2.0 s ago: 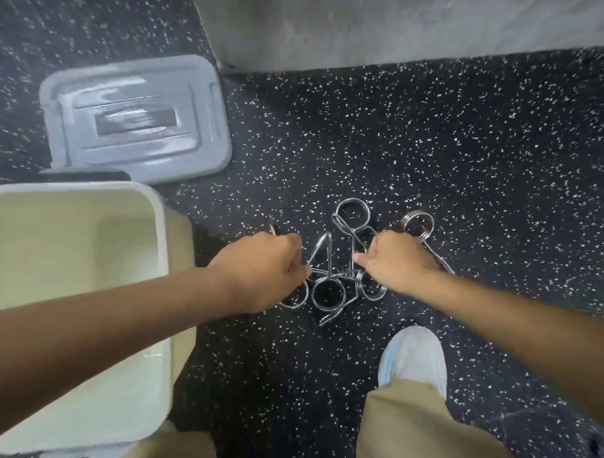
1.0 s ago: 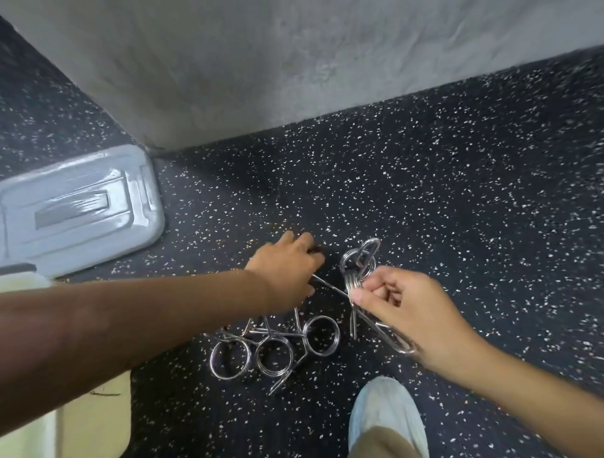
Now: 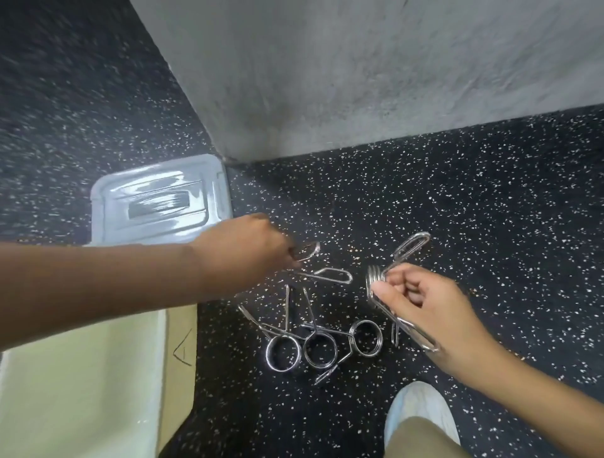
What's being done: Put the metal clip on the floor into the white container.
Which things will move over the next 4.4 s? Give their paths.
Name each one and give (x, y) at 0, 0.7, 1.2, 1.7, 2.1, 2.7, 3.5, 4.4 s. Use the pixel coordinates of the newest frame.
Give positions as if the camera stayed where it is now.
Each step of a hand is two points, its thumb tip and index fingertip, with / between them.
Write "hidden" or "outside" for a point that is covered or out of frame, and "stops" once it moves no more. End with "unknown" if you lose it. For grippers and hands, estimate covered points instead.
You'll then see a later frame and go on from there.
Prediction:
metal spring clip: (304, 264) (65, 361) (106, 382) (139, 386) (125, 398) stops
metal spring clip: (392, 286) (264, 324) (234, 339) (127, 344) (44, 341) (134, 320) (137, 314) (137, 314)
left hand: (298, 260)/(280, 258) (22, 392)/(97, 333) (82, 410)/(121, 341) (126, 415)/(140, 357) (98, 398)/(98, 404) (76, 406)/(80, 407) (121, 376)/(112, 387) (258, 341)/(261, 336)
right hand: (373, 289)/(375, 292) (244, 325)/(253, 336) (223, 347)/(229, 352) (107, 349)/(130, 347) (31, 340)/(50, 328) (145, 299)/(152, 312) (113, 309)/(138, 305) (354, 327)/(360, 336)

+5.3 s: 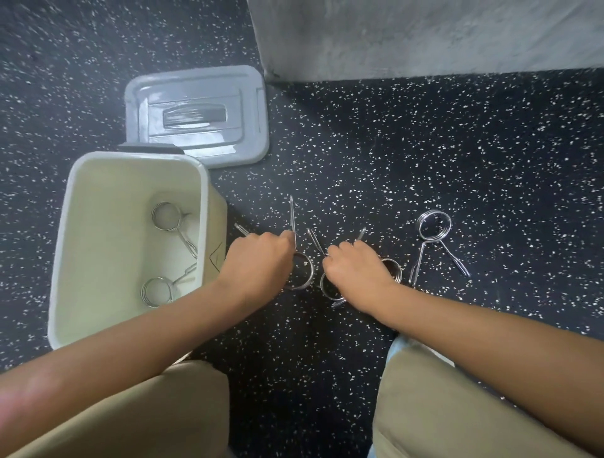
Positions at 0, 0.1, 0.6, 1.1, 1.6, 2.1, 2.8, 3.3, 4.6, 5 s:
metal spring clip: (291, 253) (289, 252) (220, 239) (124, 272) (175, 291) (178, 288) (146, 295) stops
metal spring clip: (334, 272) (332, 271) (302, 231) (251, 216) (221, 209) (152, 192) (177, 222) (166, 241) (165, 253) (165, 253)
left hand: (282, 247)/(277, 248) (278, 243)/(275, 242) (214, 235)/(203, 233) (113, 273)/(103, 272) (147, 290)/(152, 304) (138, 300)/(147, 312) (165, 306)/(148, 306) (162, 293)/(156, 287) (361, 283)/(366, 279) (358, 273)/(372, 269)
right hand: (351, 272)/(337, 270) (351, 270)/(338, 270) (296, 225)/(313, 226) (238, 209)/(261, 220) (203, 199)/(229, 214) (127, 183)/(164, 196) (177, 218)/(179, 226) (150, 214)/(165, 225) (437, 240)/(431, 227) (442, 240)/(438, 235)

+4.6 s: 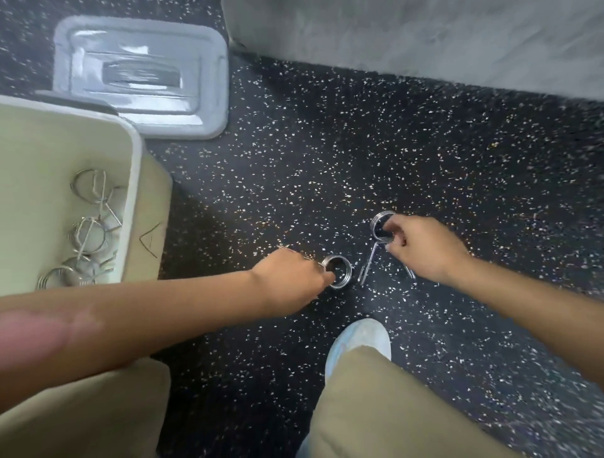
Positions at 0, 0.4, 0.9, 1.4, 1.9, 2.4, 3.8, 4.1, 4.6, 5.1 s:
metal spring clip: (328, 272) (326, 270) (314, 232) (163, 195) outside (55, 265) (84, 275) (76, 275) (53, 281) outside
metal spring clip: (384, 240) (384, 234) (365, 221) (287, 214) (218, 206) (189, 198) (58, 198) (82, 219) (87, 213) (48, 212)
left hand: (309, 279)/(315, 275) (308, 268)/(324, 265) (319, 239)/(301, 233) (181, 187)/(144, 195) outside (37, 258)/(43, 224) (87, 263)/(75, 235) (68, 252)/(66, 240) (55, 237)/(51, 232) outside
right hand: (389, 242)/(385, 229) (395, 242)/(391, 237) (373, 229)/(376, 223) (298, 225)/(308, 220) (228, 213)/(237, 209) (197, 202)/(210, 198) (77, 178)/(79, 185) (87, 199)/(98, 205) (97, 185)/(91, 192) (55, 31)/(72, 36)

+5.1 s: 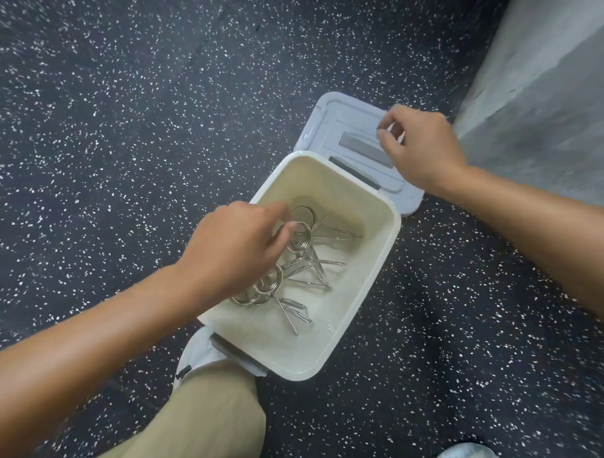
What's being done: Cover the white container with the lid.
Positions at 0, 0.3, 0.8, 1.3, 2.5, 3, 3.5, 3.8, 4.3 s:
pale gray plastic lid: (363, 150) (367, 149) (370, 152) (371, 106) (307, 257) (301, 258) (301, 256) (301, 257) (308, 255)
left hand: (295, 220)/(285, 221) (296, 218)/(288, 221) (294, 225)/(285, 230) (290, 194)/(283, 197) (233, 229)/(218, 244) (270, 332)/(274, 256) (229, 357)/(288, 283) (232, 357)/(283, 287) (293, 331)/(290, 294)
right hand: (381, 130)/(382, 132) (377, 160)/(382, 153) (368, 148)/(380, 136) (388, 110)/(403, 96) (315, 242)/(324, 240) (327, 211)/(319, 186) (340, 188)/(369, 194) (360, 188)/(376, 197) (366, 180)/(362, 184)

